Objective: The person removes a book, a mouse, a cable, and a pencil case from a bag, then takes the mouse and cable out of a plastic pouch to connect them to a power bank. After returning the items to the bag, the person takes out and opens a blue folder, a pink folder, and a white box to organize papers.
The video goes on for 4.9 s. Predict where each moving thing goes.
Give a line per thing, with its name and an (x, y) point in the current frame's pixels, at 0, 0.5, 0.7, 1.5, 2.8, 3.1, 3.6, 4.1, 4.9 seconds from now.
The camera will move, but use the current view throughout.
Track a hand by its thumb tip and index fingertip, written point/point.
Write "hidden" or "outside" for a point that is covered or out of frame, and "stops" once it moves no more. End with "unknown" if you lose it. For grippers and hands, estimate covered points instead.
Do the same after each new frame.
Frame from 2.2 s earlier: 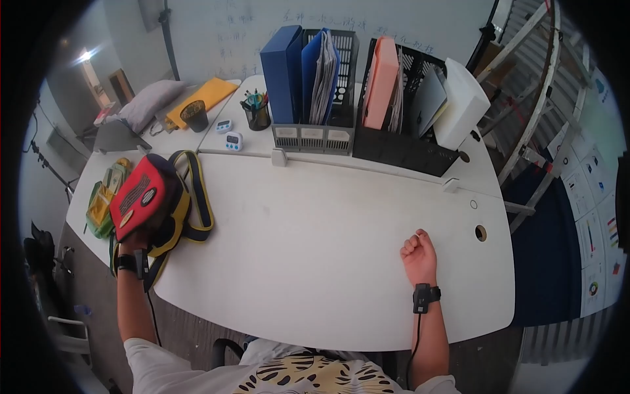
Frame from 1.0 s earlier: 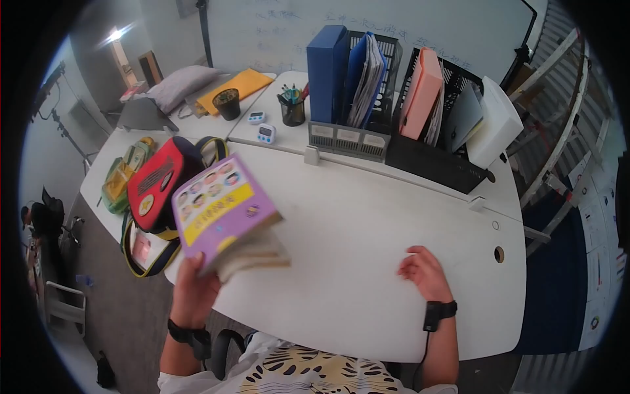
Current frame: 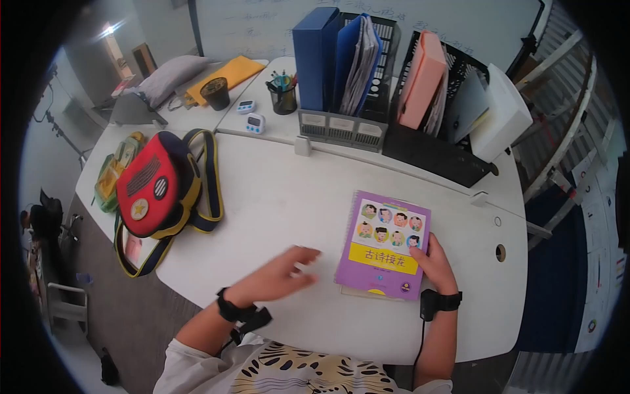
purple book with notebooks stacked under it: (385, 245) (395, 216) stops
orange and blue book: hidden hidden hidden hidden hidden hidden (207, 200) (402, 246) (435, 242)
clear plastic pouch with green top: hidden hidden hidden hidden hidden hidden (185, 238) (353, 259) (405, 266)
black computer mouse: hidden hidden hidden hidden hidden hidden hidden (348, 247) (404, 258)
coiled mint green cable: hidden hidden hidden hidden hidden hidden hidden (374, 255) (423, 263)
left hand: (315, 279)/(319, 255) (157, 205)/(142, 182) (166, 202)/(160, 187) (179, 179)/(167, 167) (157, 175)/(166, 168) (129, 176)/(138, 169) (166, 231)/(176, 229) (359, 255)/(347, 233) (391, 255)/(377, 234)
right hand: (411, 247)/(413, 233) (433, 237)/(427, 238) (432, 238)/(427, 240) (430, 237)/(426, 239) (431, 238)/(427, 239) (431, 239)/(426, 239) (431, 238)/(426, 239) (433, 239)/(427, 239) (455, 242)/(454, 226)

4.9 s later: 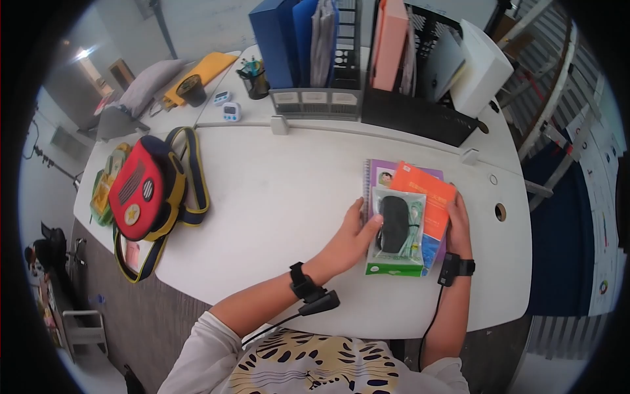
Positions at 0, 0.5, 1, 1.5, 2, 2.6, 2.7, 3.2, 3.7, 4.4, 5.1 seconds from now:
red and navy bag with yellow trim: (146, 188) (144, 183) hidden hidden hidden hidden hidden (153, 174) (150, 190) stops
purple book with notebooks stacked under it: (382, 187) (382, 187) (382, 187) (382, 187) (382, 187) (382, 187) (382, 187) (382, 187) (382, 187) (382, 187) (453, 202)
orange and blue book: (427, 205) (430, 205) (430, 205) (430, 205) (430, 205) (430, 205) (430, 205) (430, 205) (430, 205) (430, 205) (490, 218)
clear plastic pouch with green top: (397, 232) (395, 232) (395, 232) (395, 232) (395, 232) (395, 232) (395, 232) (395, 232) (395, 232) (395, 232) (470, 243)
black computer mouse: (394, 224) (393, 224) (393, 224) (393, 224) (393, 224) (393, 224) (393, 224) (393, 224) (393, 224) (393, 224) (468, 235)
coiled mint green cable: (415, 227) (414, 227) (414, 227) (414, 227) (414, 227) (414, 227) (414, 227) (414, 227) (414, 227) (414, 227) (483, 240)
dark power bank with loop strap: hidden hidden hidden hidden hidden hidden hidden (141, 186) (225, 195) (304, 140) (304, 140)
translucent teal pencil case: hidden hidden hidden hidden hidden hidden hidden (157, 193) (238, 230) (221, 185) (221, 185)
left hand: (377, 220)/(362, 202) (156, 224)/(144, 209) unknown
right hand: (448, 202)/(446, 186) (460, 197)/(453, 190) (459, 198)/(452, 191) (455, 197)/(450, 193) (455, 197)/(450, 192) (456, 196)/(449, 191) (455, 196)/(448, 192) (455, 196)/(448, 191) (455, 195)/(448, 191) (460, 195)/(446, 188) (487, 248)/(501, 232)

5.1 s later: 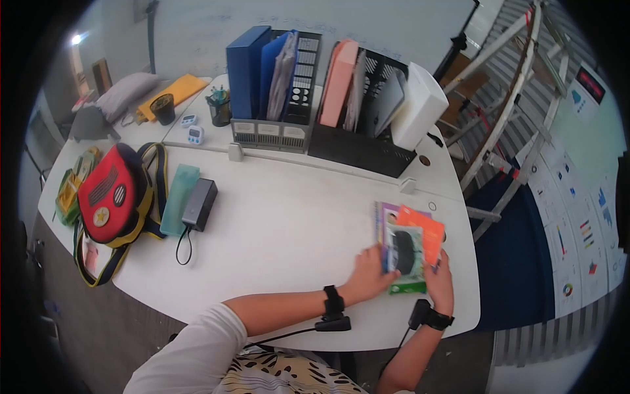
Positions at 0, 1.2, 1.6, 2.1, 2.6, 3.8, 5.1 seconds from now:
purple book with notebooks stacked under it: (389, 225) (398, 243) stops
orange and blue book: (426, 236) (421, 251) stops
clear plastic pouch with green top: (406, 258) (306, 223) (296, 220) (284, 226) (281, 203) (286, 230) (278, 240)
black computer mouse: (404, 251) (297, 213) (291, 209) (283, 211) (284, 196) (285, 223) (280, 225)
coiled mint green cable: (418, 254) (312, 217) (303, 218) (285, 223) (278, 203) hidden (262, 240)
left hand: (395, 273)/(378, 245) (241, 212)/(244, 202) (274, 237)/(274, 218) (260, 221)/(264, 208) (254, 212)/(259, 215) (279, 256)/(272, 254) (264, 236)/(272, 224)
right hand: (424, 263)/(438, 248) (314, 211)/(328, 196) (311, 213)/(328, 193) (314, 208)/(317, 200) (311, 221)/(310, 207) (271, 243)/(280, 242) (274, 248)/(280, 245)

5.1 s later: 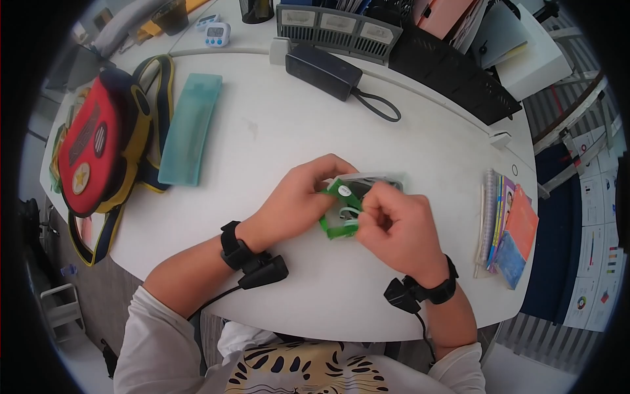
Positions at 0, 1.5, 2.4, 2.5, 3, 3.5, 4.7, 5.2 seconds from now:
clear plastic pouch with green top: (356, 197) (443, 169) (447, 173) stops
black computer mouse: (382, 183) (351, 172) (335, 137) (342, 141) (362, 136) stops
coiled mint green cable: (349, 213) (360, 204) (351, 213) stops
translucent teal pencil case: (191, 129) (191, 129) (191, 129) (191, 129) (197, 116) (322, 150) (360, 181) (329, 164)
left hand: (333, 189)/(349, 168) (326, 151)/(358, 153) (330, 163)/(324, 123) (332, 165)/(328, 124) (206, 145)/(191, 105) (301, 183)/(307, 117) (344, 213)/(346, 138) (333, 193)/(305, 120)
right hand: (358, 217)/(371, 216) (453, 228)/(467, 191) (499, 144)/(505, 142) (473, 149)/(481, 144) (427, 173)/(434, 169) (354, 187)/(370, 148) (381, 176)/(379, 143) (330, 227)/(354, 150)

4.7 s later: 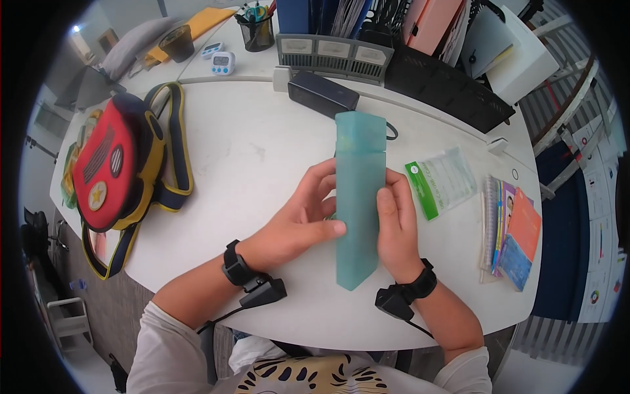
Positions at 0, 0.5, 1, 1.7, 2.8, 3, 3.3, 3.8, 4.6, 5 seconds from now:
coiled mint green cable: (347, 222) (347, 222) (347, 222) (347, 222) (347, 222) (347, 222) (313, 164) (299, 151) stops
translucent teal pencil case: (359, 197) (330, 184) (334, 193) (356, 214) (385, 242) (397, 227) (407, 217) (376, 196) (368, 200) (368, 201)
bunch of colored pencils: hidden hidden (338, 206) (367, 230) (380, 266) (392, 249) (399, 232) (358, 205) (349, 203) (360, 192)
small colorful binder clips: hidden hidden hidden hidden (361, 201) (382, 180) (396, 165) (386, 137) (381, 150) (384, 152)
left hand: (345, 225)/(345, 159) (334, 208)/(308, 144) (334, 220)/(315, 143) (295, 176)/(316, 135) (336, 214)/(347, 175) (352, 236)/(372, 214) (331, 183)/(337, 167) (345, 226)/(347, 180) (307, 209)/(343, 186) (326, 221)/(345, 194)
right hand: (378, 191)/(376, 161) (334, 239)/(352, 169) (354, 229)/(362, 171) (423, 191)/(408, 164) (414, 186)/(415, 189) (438, 169)/(436, 169) (450, 160)/(447, 156) (432, 157)/(431, 152) (406, 174)/(430, 149) (401, 187)/(400, 165)

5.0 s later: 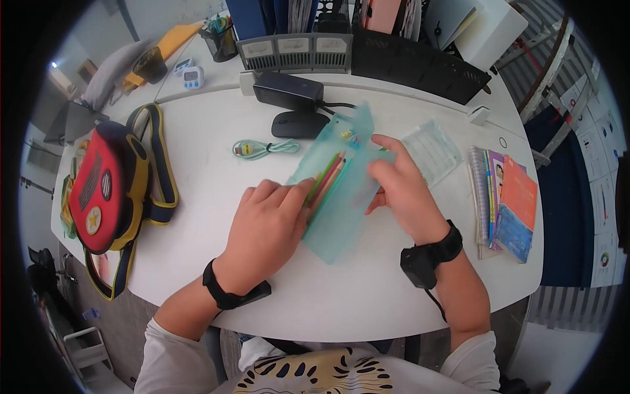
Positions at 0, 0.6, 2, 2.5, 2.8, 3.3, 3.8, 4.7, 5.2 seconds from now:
translucent teal pencil case: (337, 187) (326, 193) (321, 205) (317, 209) (319, 211) (385, 187) (346, 222) (307, 236) (360, 228)
bunch of colored pencils: (325, 179) (316, 184) (298, 182) (312, 192) (308, 196) (298, 178) (253, 179) stops
small colorful binder clips: (348, 136) hidden hidden hidden (305, 163) (362, 128) hidden hidden (306, 201)
left hand: (299, 213)/(312, 183) (307, 214)/(303, 184) (306, 203)/(301, 199) (317, 219)/(299, 204) (311, 216)/(298, 199) (284, 197)/(282, 181) (292, 207)/(315, 177) (304, 186)/(327, 175) (295, 180)/(314, 175)
right hand: (370, 168)/(371, 147) (356, 187)/(361, 150) (348, 191)/(353, 159) (343, 194)/(348, 163) (344, 192)/(350, 162) (428, 144)/(411, 122) (381, 182)/(359, 164) (302, 252)/(299, 224) (405, 155)/(404, 186)

